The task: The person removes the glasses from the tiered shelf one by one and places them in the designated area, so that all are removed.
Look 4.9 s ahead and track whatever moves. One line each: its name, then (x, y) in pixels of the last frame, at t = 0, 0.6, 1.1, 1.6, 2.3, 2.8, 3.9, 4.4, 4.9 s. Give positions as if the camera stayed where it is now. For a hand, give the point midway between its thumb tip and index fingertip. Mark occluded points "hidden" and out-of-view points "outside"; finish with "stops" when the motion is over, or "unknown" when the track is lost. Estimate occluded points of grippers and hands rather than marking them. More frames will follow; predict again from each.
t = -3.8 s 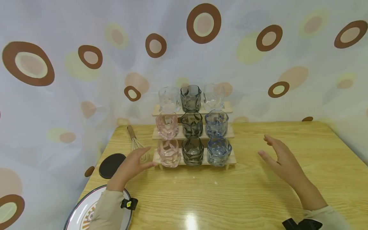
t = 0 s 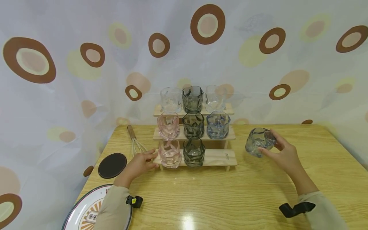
blue glass tumbler: (260, 142) (256, 139) (252, 137) stops
right hand: (266, 137) (262, 132) (257, 130) (256, 131) (259, 131) (262, 131) (225, 149) (206, 149) (201, 148)

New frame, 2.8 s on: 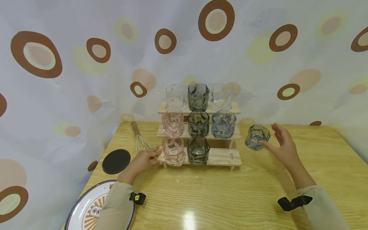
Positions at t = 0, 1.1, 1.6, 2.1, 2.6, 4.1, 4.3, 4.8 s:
dark gray glass tumbler: (198, 151) (198, 151) (198, 151) (198, 151) (198, 151) (244, 158) (263, 155) (289, 146)
right hand: (268, 131) (230, 149) (211, 148) (205, 147) (204, 146) (249, 153) (268, 151) (292, 145)

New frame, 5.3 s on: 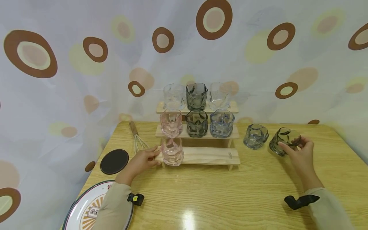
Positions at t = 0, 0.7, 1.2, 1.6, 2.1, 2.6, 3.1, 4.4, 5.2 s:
right hand: (289, 139) (283, 138) (284, 136) (293, 134) (300, 136) (294, 136) (259, 143) (185, 146) (179, 146)

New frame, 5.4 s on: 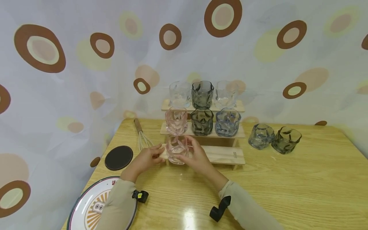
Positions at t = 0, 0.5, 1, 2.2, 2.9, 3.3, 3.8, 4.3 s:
pink glass tumbler: (178, 150) (186, 152) (216, 155) (322, 142) (318, 142) stops
right hand: (184, 145) (192, 147) (222, 152) (321, 147) (321, 140) (317, 140) (318, 140) (325, 141)

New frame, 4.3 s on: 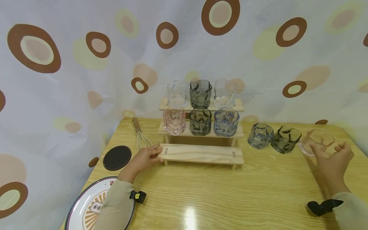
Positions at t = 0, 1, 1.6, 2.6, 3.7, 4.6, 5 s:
blue glass tumbler: (226, 122) (226, 122) (226, 122) (227, 123) (267, 141) (266, 155) (266, 154)
right hand: (326, 141) (268, 119) (239, 115) (230, 116) (267, 134) (269, 146) (269, 146)

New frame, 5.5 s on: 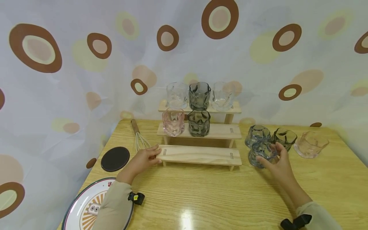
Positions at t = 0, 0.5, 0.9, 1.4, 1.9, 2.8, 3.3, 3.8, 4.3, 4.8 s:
dark gray glass tumbler: (199, 123) (199, 123) (199, 123) (199, 123) (199, 124) (199, 124) (215, 127) (264, 130) (298, 145) (295, 156)
right hand: (269, 146) (272, 139) (252, 130) (226, 123) (209, 119) (204, 117) (219, 121) (266, 126) (301, 138) (294, 152)

